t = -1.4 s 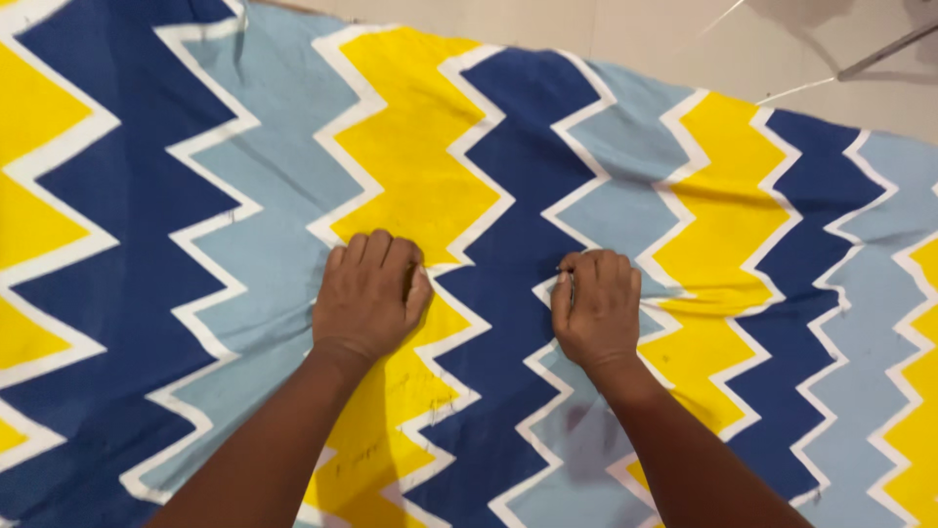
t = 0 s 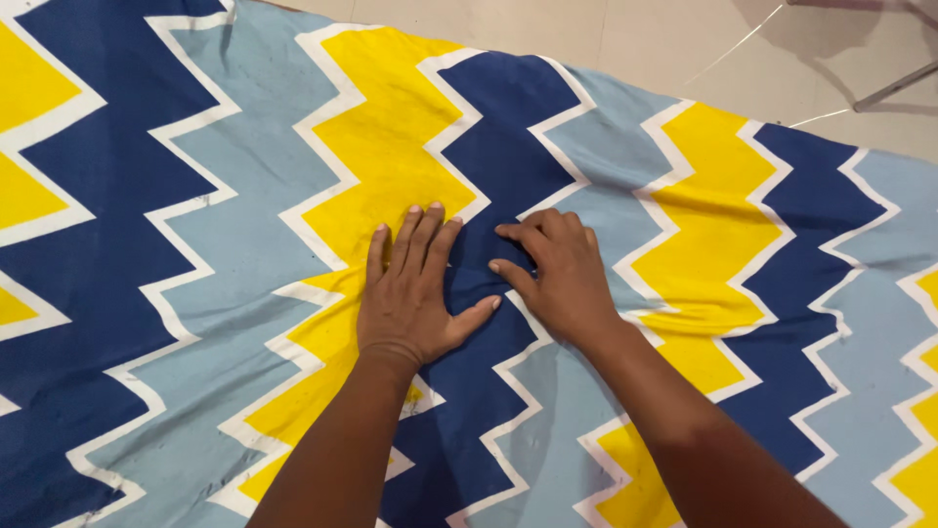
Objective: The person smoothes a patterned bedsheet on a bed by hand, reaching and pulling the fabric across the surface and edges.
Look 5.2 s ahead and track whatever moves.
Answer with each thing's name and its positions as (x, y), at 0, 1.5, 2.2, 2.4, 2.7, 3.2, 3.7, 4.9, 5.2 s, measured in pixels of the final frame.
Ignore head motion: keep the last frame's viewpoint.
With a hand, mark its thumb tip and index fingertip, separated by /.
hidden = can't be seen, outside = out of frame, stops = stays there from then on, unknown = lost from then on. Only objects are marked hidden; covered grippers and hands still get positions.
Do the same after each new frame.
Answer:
yellow and blue zigzag bedsheet: (454, 290) (450, 280) (440, 281) (436, 283) (429, 281) (426, 280) (421, 286) (409, 257) (399, 260)
left hand: (495, 302)/(453, 219) (469, 288)/(459, 222) (376, 229)/(361, 216) (365, 211)/(355, 210) (336, 180)/(331, 174) (296, 174)/(289, 176) (377, 243)/(325, 198) (412, 255)/(348, 181) (414, 253)/(352, 183)
right hand: (498, 270)/(502, 235) (483, 267)/(497, 232) (493, 258)/(504, 227) (491, 258)/(503, 228) (487, 258)/(504, 226) (490, 257)/(507, 228) (490, 261)/(503, 234) (448, 134)/(460, 133) (366, 159)/(379, 123)

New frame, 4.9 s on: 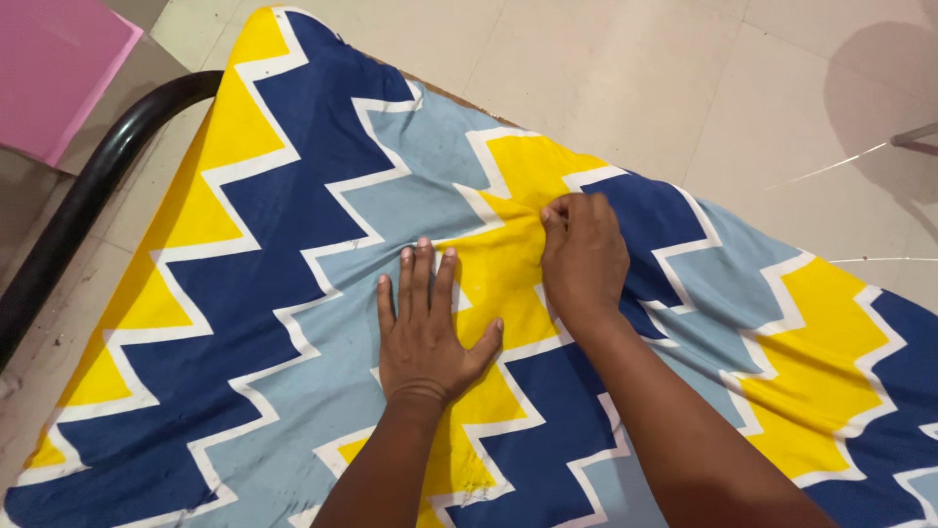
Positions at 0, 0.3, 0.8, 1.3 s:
right hand: (541, 217)/(552, 218) (467, 233)/(483, 204) (476, 249)/(484, 230) (500, 292)/(524, 248)

